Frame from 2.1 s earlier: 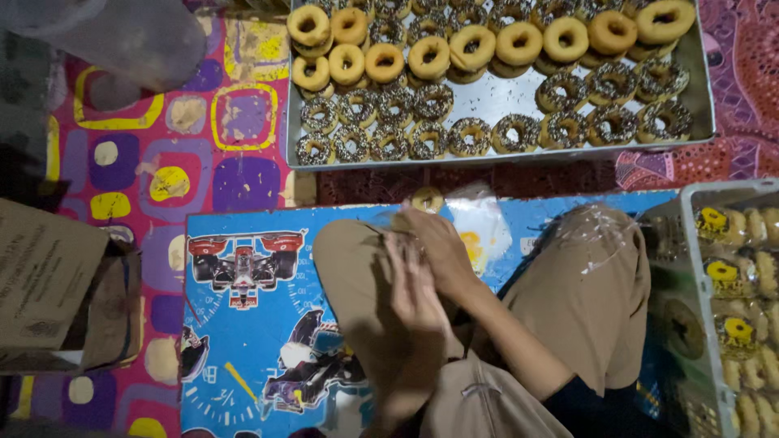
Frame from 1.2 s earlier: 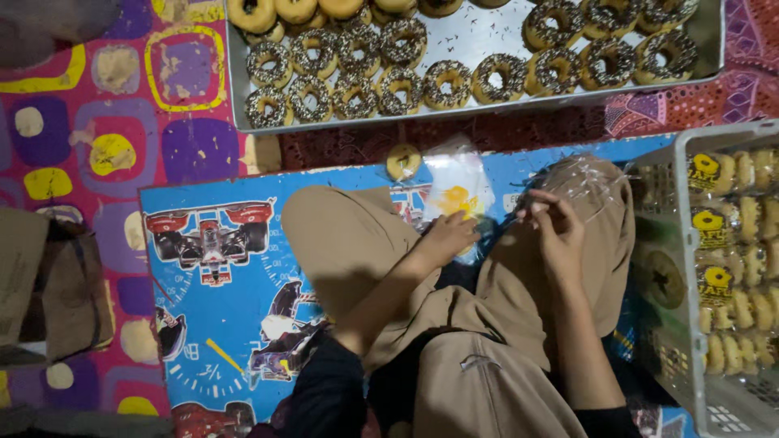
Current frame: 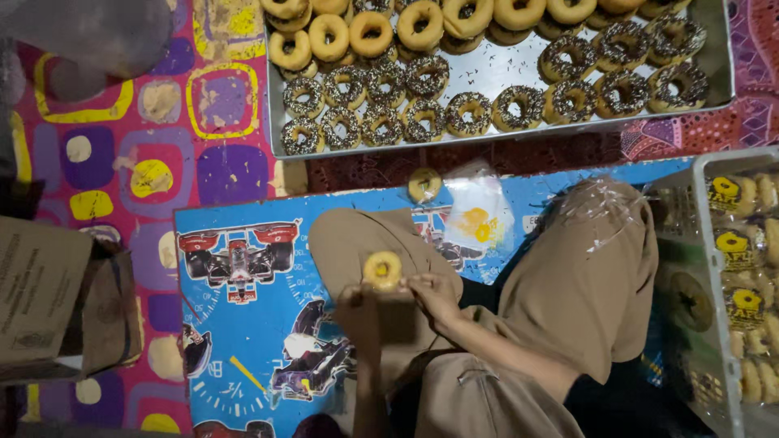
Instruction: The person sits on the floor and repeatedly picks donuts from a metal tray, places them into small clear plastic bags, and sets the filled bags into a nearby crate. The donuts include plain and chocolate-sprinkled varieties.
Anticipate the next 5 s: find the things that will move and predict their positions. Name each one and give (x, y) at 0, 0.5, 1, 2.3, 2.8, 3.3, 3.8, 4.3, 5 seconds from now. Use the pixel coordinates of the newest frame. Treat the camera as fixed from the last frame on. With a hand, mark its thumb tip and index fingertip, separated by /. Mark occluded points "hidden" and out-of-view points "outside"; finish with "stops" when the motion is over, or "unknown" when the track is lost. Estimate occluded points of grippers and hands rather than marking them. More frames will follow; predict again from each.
bagged sprinkled donut: (383, 270) (421, 186) stops
chocolate-sprinkled donut: (426, 75) (426, 75) (426, 75) (426, 75) (426, 75) (426, 75) (433, 69) (451, 146) (403, 213)
clear plastic bag with yellow logo: hidden (476, 221) (450, 223) (499, 237) (492, 303) (533, 183) (348, 188) (375, 180) (391, 210)
left hand: (363, 277)/(361, 291) (415, 179)/(399, 175) (447, 222)/(432, 203) (483, 236)/(504, 230) (467, 242)/(483, 241) (497, 250)/(488, 217) (319, 189)/(326, 183) (339, 180)/(360, 165) (377, 210)/(398, 178)
right hand: (406, 275)/(407, 283) (473, 221)/(471, 213) (471, 231)/(470, 218) (494, 268)/(499, 244) (477, 279)/(482, 256) (479, 234)/(504, 187) (420, 97)/(464, 64) (458, 167)/(470, 143) (437, 254)/(426, 250)

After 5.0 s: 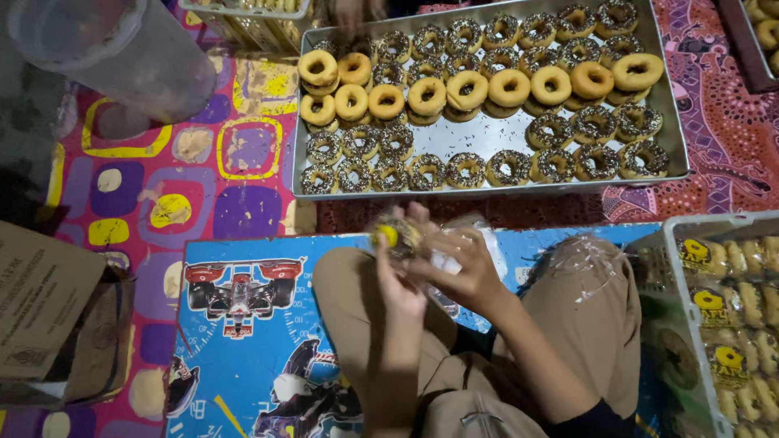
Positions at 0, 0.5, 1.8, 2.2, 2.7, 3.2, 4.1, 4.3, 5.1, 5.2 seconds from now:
chocolate-sprinkled donut: (399, 237) (454, 311) (416, 278) (410, 323) (396, 315) (381, 283) (373, 274) (414, 235) stops
clear plastic bag with yellow logo: (389, 235) (454, 311) (414, 283) (410, 325) (396, 319) (382, 283) (373, 274) (414, 235) stops
clear plastic bag with yellow logo: hidden hidden hidden hidden hidden hidden (476, 269) (465, 269) (525, 225) (525, 228)
left hand: (377, 236)/(396, 211) (441, 286)/(448, 280) (398, 302)/(372, 275) (395, 284)/(405, 290) (364, 283)/(369, 292) (343, 276)/(355, 257) (357, 276)/(354, 277) (401, 237)/(391, 229) (524, 277)/(531, 262) (472, 261)/(485, 239)
right hand: (427, 272)/(417, 265) (442, 277)/(444, 264) (408, 296)/(422, 242) (413, 335)/(412, 280) (401, 270)/(400, 278) (394, 259)/(391, 259) (435, 261)/(432, 261) (480, 248)/(480, 238) (517, 275)/(515, 242) (492, 270)/(513, 245)

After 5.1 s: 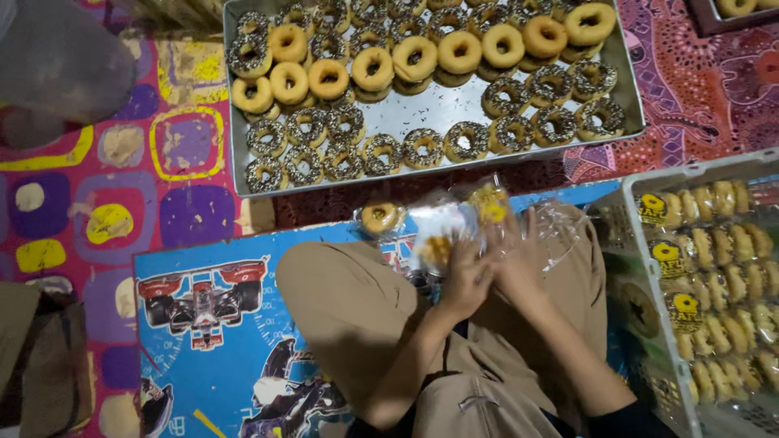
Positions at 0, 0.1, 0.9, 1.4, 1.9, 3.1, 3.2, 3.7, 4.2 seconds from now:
chocolate-sprinkled donut: (505, 97) (505, 97) (508, 87) (433, 258) (379, 228) (439, 328) (416, 309) (406, 263) (380, 317)
clear plastic bag with yellow logo: (488, 204) (489, 207) (350, 234) (375, 225) (375, 234) (442, 333) (418, 319) (406, 274) (378, 326)
left hand: (492, 261)/(497, 243) (437, 251)/(449, 225) (321, 228)/(336, 214) (345, 229)/(363, 200) (358, 231)/(387, 198) (435, 318)/(439, 305) (407, 306)/(412, 281) (385, 324)/(367, 290) (350, 286)/(350, 289)
right hand: (486, 255)/(480, 222) (459, 254)/(479, 225) (520, 100)/(518, 59) (454, 287)/(461, 255) (441, 278)/(456, 266) (473, 281)/(463, 268) (513, 221)/(509, 210) (393, 284)/(403, 225) (393, 266)/(389, 269)

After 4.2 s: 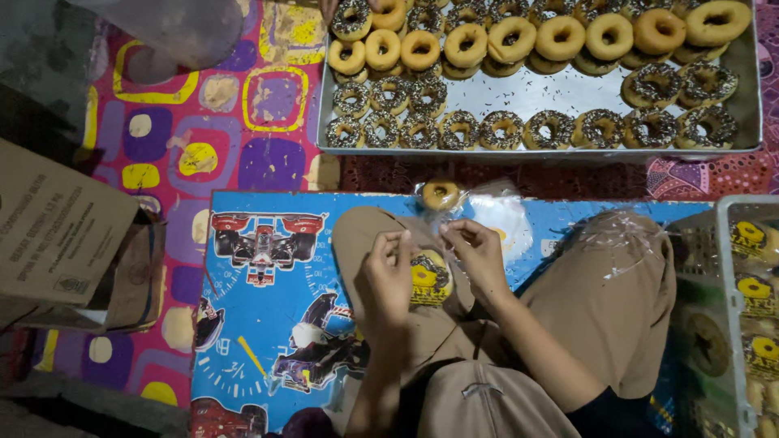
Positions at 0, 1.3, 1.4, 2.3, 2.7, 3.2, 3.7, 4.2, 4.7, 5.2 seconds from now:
bagged sprinkled donut: hidden hidden hidden (476, 189) (476, 189) (463, 195) (496, 211) (670, 304) (674, 319) (602, 294)
bagged donut: hidden hidden hidden hidden hidden hidden (476, 209) (630, 296) hidden hidden
chocolate-sprinkled donut: (426, 277) (444, 254) (471, 241) (581, 276) outside (758, 404) outside outside stops
clear plastic bag with yellow logo: (426, 280) (440, 253) (471, 241) (581, 276) outside (758, 404) outside outside stops
left hand: (407, 237)/(405, 241) (413, 237)/(413, 227) (427, 208)/(421, 180) (581, 244)/(603, 268) (656, 323)/(670, 320) (443, 218)/(458, 180) (486, 233)/(489, 195) (627, 333)/(673, 292) (642, 320)/(672, 325) (594, 282)/(602, 285)
right hand: (447, 231)/(443, 234) (446, 256)/(450, 228) (464, 247)/(469, 224) (618, 271)/(646, 236) (770, 405)/outside (745, 400)/outside unknown

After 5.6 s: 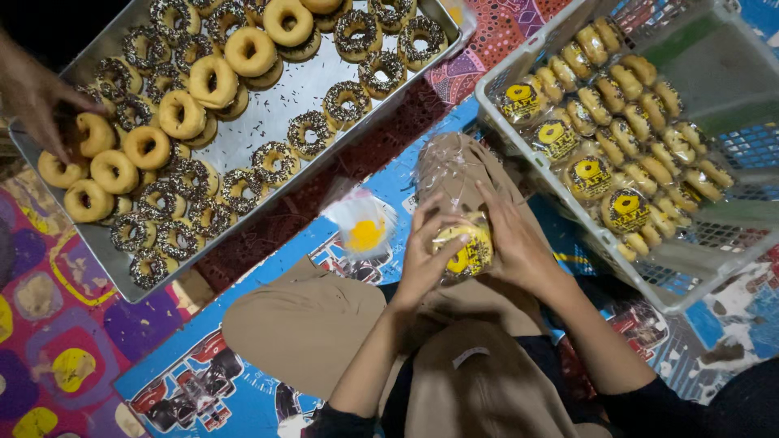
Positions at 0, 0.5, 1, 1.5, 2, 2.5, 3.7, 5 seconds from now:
bagged sprinkled donut: (461, 251) (457, 258) (472, 269) (653, 252) (637, 245) (607, 280) hidden hidden
chocolate-sprinkled donut: (191, 183) (191, 183) (191, 183) (191, 183) (191, 183) (191, 183) (191, 183) (173, 223)
clear plastic bag with yellow logo: hidden hidden hidden hidden (360, 227) (360, 227) (342, 229) (212, 295)
left hand: (462, 242)/(457, 219) (462, 254)/(431, 199) (478, 271)/(451, 200) (420, 245)/(405, 209) (296, 279)/(292, 265) (299, 304)/(269, 296) (346, 245)/(344, 229) (163, 327)/(169, 289)
right hand: (480, 266)/(484, 182) (534, 265)/(517, 196) (471, 287)/(456, 232) (637, 263)/(696, 212) (610, 174)/(617, 148) (407, 211)/(398, 197) (357, 258)/(343, 245) (179, 248)/(154, 212)

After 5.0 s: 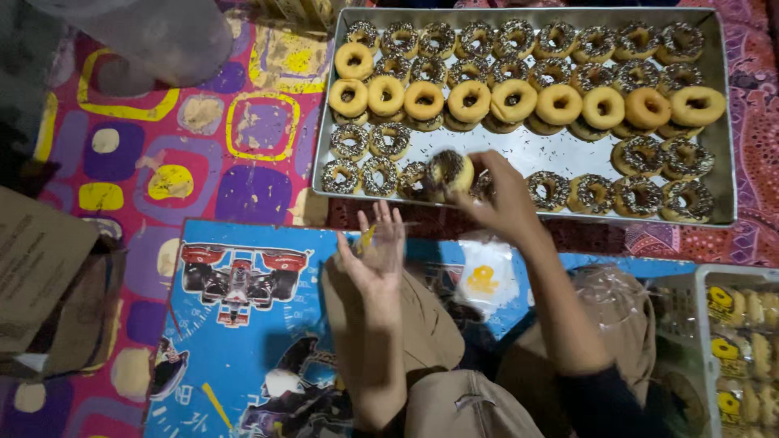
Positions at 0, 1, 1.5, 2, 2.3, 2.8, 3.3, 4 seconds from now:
chocolate-sprinkled donut: (448, 175) (490, 309) (512, 388) (520, 393) (514, 386) (440, 292) (416, 354) (379, 292)
clear plastic bag with yellow logo: (371, 240) (485, 310) (513, 385) (521, 391) (514, 385) (441, 296) (417, 355) (379, 295)
clear plastic bag with yellow logo: hidden hidden hidden hidden hidden hidden (496, 297) (487, 277)
left hand: (336, 234)/(358, 210) (458, 288)/(469, 266) (530, 358)/(527, 357) (526, 373)/(526, 368) (523, 376)/(523, 370) (462, 358)/(450, 324) (402, 317)/(407, 320) (365, 291)/(361, 296)
right hand: (454, 199)/(469, 161) (521, 352)/(522, 346) (553, 378)/(570, 359) (553, 392)/(565, 374) (547, 378)/(547, 359) (459, 344)/(481, 275) (427, 315)/(418, 305) (452, 277)/(451, 280)

